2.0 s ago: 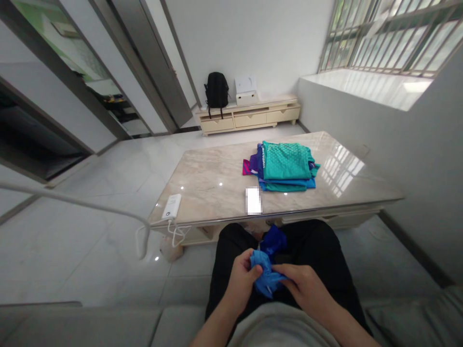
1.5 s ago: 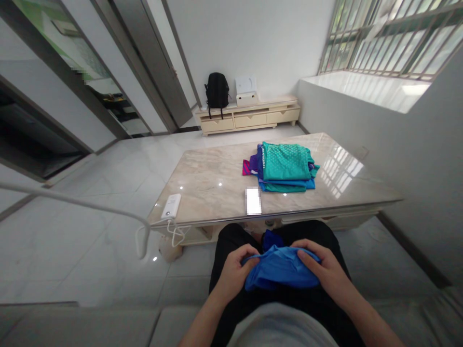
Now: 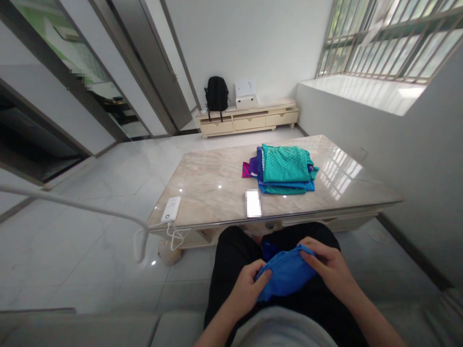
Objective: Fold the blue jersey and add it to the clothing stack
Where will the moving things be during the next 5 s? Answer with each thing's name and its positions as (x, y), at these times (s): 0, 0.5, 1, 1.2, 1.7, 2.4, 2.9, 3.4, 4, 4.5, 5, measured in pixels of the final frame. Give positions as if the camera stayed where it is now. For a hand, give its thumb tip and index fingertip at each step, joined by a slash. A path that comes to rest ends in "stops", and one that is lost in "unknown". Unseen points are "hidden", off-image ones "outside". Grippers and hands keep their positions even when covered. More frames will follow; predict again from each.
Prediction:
blue jersey: (285, 271) (289, 268) (294, 258) (294, 255) (290, 256) (289, 256) (288, 260) (282, 279) (279, 284) (276, 279) (278, 272)
left hand: (271, 268)/(270, 280) (269, 281)/(277, 279) (243, 267)/(250, 253) (232, 263)/(240, 251) (227, 257)/(232, 254) (225, 254)/(225, 248) (236, 248)/(237, 245) (275, 261)/(274, 248) (275, 273)/(272, 246) (280, 275)/(282, 263) (260, 275)/(268, 271)
right hand: (300, 251)/(298, 261) (309, 258)/(305, 254) (343, 240)/(342, 237) (352, 240)/(355, 234) (356, 234)/(355, 236) (355, 233)/(350, 229) (348, 259)/(344, 256) (295, 281)/(293, 278) (280, 274)/(274, 269) (281, 270)/(283, 270) (296, 255)/(297, 253)

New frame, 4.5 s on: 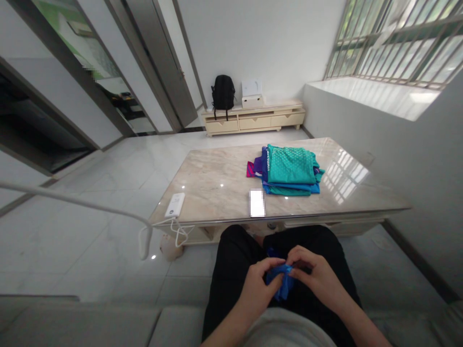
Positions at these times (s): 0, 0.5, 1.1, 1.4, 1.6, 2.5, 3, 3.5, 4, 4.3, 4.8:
blue jersey: (280, 280) (282, 272) (285, 270) (287, 273) (286, 271) (291, 274) (283, 175) outside (294, 170) (291, 190) (293, 211)
left hand: (284, 276)/(286, 264) (262, 275)/(271, 271) (250, 268)/(252, 266) (250, 270)/(255, 270) (246, 269)/(254, 268) (248, 270)/(254, 264) (255, 106)/(258, 107) outside (268, 195)/(275, 195) (265, 228)/(271, 230) (266, 240)/(274, 243)
right hand: (286, 270)/(287, 271) (302, 256)/(302, 255) (324, 258)/(326, 258) (325, 265)/(329, 263) (325, 264)/(324, 261) (328, 277)/(332, 277) (339, 105)/(340, 114) unknown

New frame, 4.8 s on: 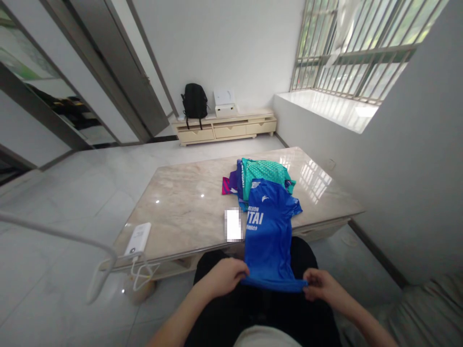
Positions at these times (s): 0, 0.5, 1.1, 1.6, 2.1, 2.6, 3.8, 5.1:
blue jersey: (270, 231) (271, 212) (272, 214) (277, 236) (279, 272) (278, 132) (266, 184) (266, 184)
left hand: (243, 274)/(251, 277) (257, 216)/(258, 214) (256, 247)/(257, 247) (257, 259)/(254, 259) (254, 251)/(252, 253) (241, 122)/(243, 119) (241, 272)/(242, 273) (244, 276)/(247, 278)
right hand: (303, 287)/(306, 282) (295, 220)/(298, 218) (275, 238)/(272, 238) (288, 264)/(290, 261) (306, 255)/(303, 264) (314, 124)/(293, 133) (285, 248)/(283, 245) (264, 249)/(259, 242)

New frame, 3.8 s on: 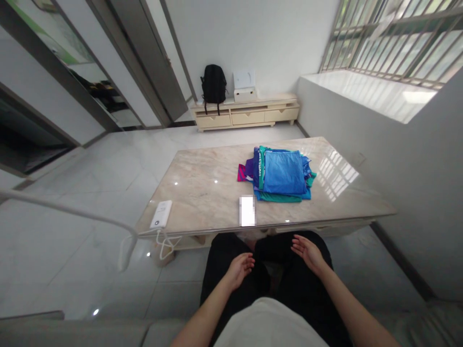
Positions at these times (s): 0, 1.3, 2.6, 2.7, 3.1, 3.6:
blue jersey: (284, 173) (284, 173) (280, 162) (279, 162) (270, 158) (240, 158)
stack of folded colorful jerseys: (260, 176) (260, 176) (259, 169) (258, 169) (250, 163) (221, 164)
left hand: (252, 254)/(253, 255) (255, 258)/(258, 260) (219, 207)/(212, 197) stops
right hand: (297, 239)/(296, 236) (277, 237)/(271, 229) (278, 178)/(275, 175) (277, 178)/(275, 175) (266, 172)/(264, 169) (237, 172)/(235, 170)

